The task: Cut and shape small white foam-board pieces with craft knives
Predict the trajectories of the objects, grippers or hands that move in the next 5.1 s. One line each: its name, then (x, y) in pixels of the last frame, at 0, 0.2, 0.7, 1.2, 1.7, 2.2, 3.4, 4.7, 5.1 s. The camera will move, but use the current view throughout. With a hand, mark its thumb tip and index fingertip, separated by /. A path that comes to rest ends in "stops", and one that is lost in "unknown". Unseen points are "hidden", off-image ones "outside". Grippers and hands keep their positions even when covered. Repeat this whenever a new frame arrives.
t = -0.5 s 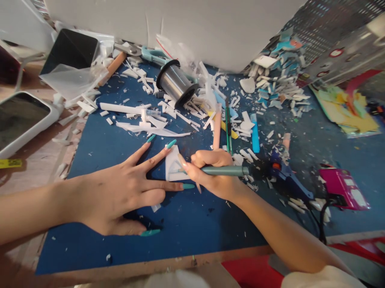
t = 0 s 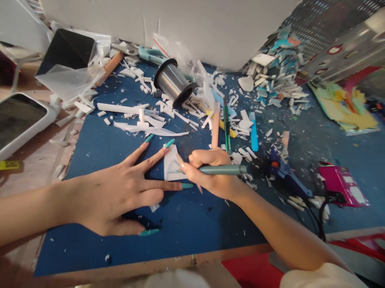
right hand: (181, 164)/(208, 175) (182, 160)/(210, 171) (182, 159)/(210, 171) (183, 159)/(210, 171) (187, 160)/(218, 171) (190, 157)/(220, 169) (181, 153)/(203, 170) (177, 165)/(199, 178) (175, 170)/(199, 181)

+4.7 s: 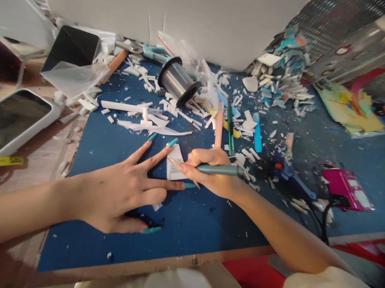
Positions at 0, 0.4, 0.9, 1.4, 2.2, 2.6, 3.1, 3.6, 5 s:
teal marker pen: (215, 170) (214, 171) (221, 163) (220, 163) (226, 163) (228, 162) (222, 162) (218, 164) (234, 194)
translucent pen cap: (158, 206) (158, 207) (157, 206) (157, 207) (157, 206) (157, 206) (157, 206) (156, 206) (152, 164)
left hand: (146, 215)/(157, 203) (147, 217)/(158, 203) (146, 215)/(158, 205) (147, 216)/(155, 204) (147, 214)/(157, 204) (146, 215)/(155, 204) (147, 213)/(160, 204) (148, 220)/(161, 203) (151, 173)/(148, 169)
right hand: (180, 165)/(202, 178) (178, 170)/(202, 181) (187, 153)/(210, 170) (187, 153)/(209, 170) (192, 152)/(220, 167) (195, 155)/(222, 168) (187, 153)/(211, 170) (183, 160)/(207, 173) (238, 179)/(209, 183)

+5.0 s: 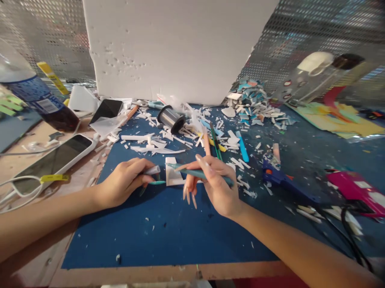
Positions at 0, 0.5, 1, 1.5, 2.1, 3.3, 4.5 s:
teal marker pen: (202, 174) (179, 222) (176, 220) (223, 132) hidden hidden (231, 136)
translucent pen cap: (153, 170) (149, 219) hidden hidden hidden hidden hidden
green craft knife: (215, 142) (215, 142) (215, 142) (215, 142) (214, 143) (225, 123) (212, 166)
white foam fin piece with blue marking: (173, 172) (173, 172) (173, 172) (174, 173) (162, 180) (155, 191) (177, 181)
left hand: (152, 175)/(150, 175) (144, 229)/(155, 219) (143, 211)/(156, 219) (168, 190)/(168, 152) (146, 216)/(163, 180) (163, 206)/(152, 170) (156, 226)/(183, 199)
right hand: (201, 164)/(186, 171) (186, 252)/(165, 250) (168, 241)/(186, 250) (227, 129)/(215, 133) (214, 147)/(215, 141) (228, 137)/(220, 131) (211, 171)/(202, 160)

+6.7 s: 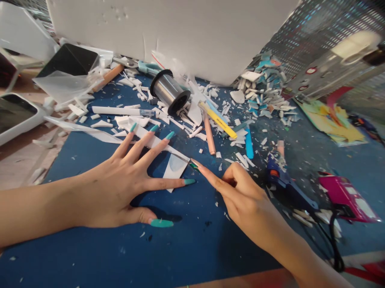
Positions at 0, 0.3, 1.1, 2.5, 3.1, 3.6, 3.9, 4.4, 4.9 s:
green craft knife: (192, 164) (193, 164) (194, 166) (212, 181) (241, 136) (235, 121) (229, 145) (218, 155) (202, 164)
white foam fin piece with blue marking: (175, 168) (175, 168) (176, 169) (176, 168) (164, 180) (161, 167) (160, 157) (161, 171) (160, 172)
left hand: (164, 221)/(187, 182) (162, 218)/(186, 182) (162, 218)/(185, 182) (159, 209)/(187, 182) (150, 208)/(174, 190) (148, 171)/(159, 142) (151, 168)/(146, 174) (159, 196)/(161, 132) (162, 199)/(166, 148)
right hand: (225, 184)/(196, 165) (227, 184)/(197, 164) (230, 185)/(196, 166) (251, 202)/(215, 180) (233, 148)/(228, 158) (218, 136)/(211, 143) (192, 167)/(205, 171) (180, 177)/(209, 180) (167, 200)/(198, 189)

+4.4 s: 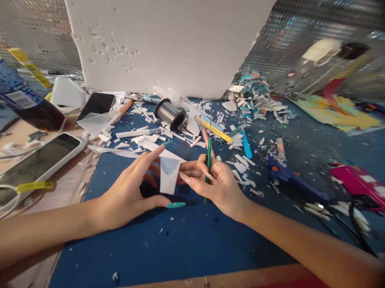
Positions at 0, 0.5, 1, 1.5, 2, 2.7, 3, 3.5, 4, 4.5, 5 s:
green craft knife: (209, 156) (198, 165) (203, 150) (199, 157) (201, 146) (179, 178) (176, 178) (178, 178) (176, 182) (178, 182) (176, 184)
white foam fin piece with blue marking: (169, 174) (169, 175) (178, 176) (169, 183) (157, 166) (154, 163) (156, 164) (154, 165) (158, 170) (152, 172) (157, 174)
left hand: (170, 195)/(166, 145) (172, 196)/(171, 157) (165, 181)/(175, 157) (173, 202)/(177, 152) (168, 185)/(161, 142) (165, 186)/(162, 141) (167, 186)/(165, 143) (165, 189)/(167, 146) (168, 191)/(171, 153) (161, 202)/(166, 146) (166, 195)/(174, 151)
right hand: (183, 175)/(206, 176) (175, 192)/(199, 185) (185, 174)/(203, 175) (178, 175)/(201, 176) (201, 158)/(194, 164) (188, 171)/(178, 174) (183, 172)/(177, 175) (185, 171)/(179, 176) (184, 173)/(176, 178) stops

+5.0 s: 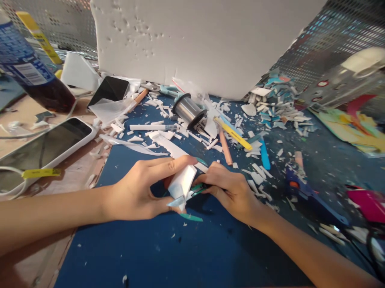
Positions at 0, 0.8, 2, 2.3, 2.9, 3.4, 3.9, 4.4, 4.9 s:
green craft knife: (194, 191) (194, 189) (200, 175) (200, 177) (198, 183) (204, 180) (180, 183) (204, 176) (179, 175)
white foam fin piece with blue marking: (182, 182) (184, 185) (188, 167) (189, 170) (190, 176) (190, 173) (192, 179) (188, 172) (191, 177)
left hand: (189, 206)/(206, 160) (192, 209)/(205, 160) (185, 185)/(192, 160) (187, 195)/(196, 160) (188, 197)/(199, 166) (187, 192)/(195, 169) (189, 193)/(197, 170) (184, 188)/(191, 167) (186, 193)/(186, 183)
right hand: (204, 183)/(195, 186) (200, 182)/(193, 186) (204, 174)/(197, 173) (208, 174)/(195, 173) (204, 175)/(192, 177) (206, 178)/(195, 175) (207, 177)/(192, 175) (211, 176)/(198, 171) (207, 175)/(195, 173)

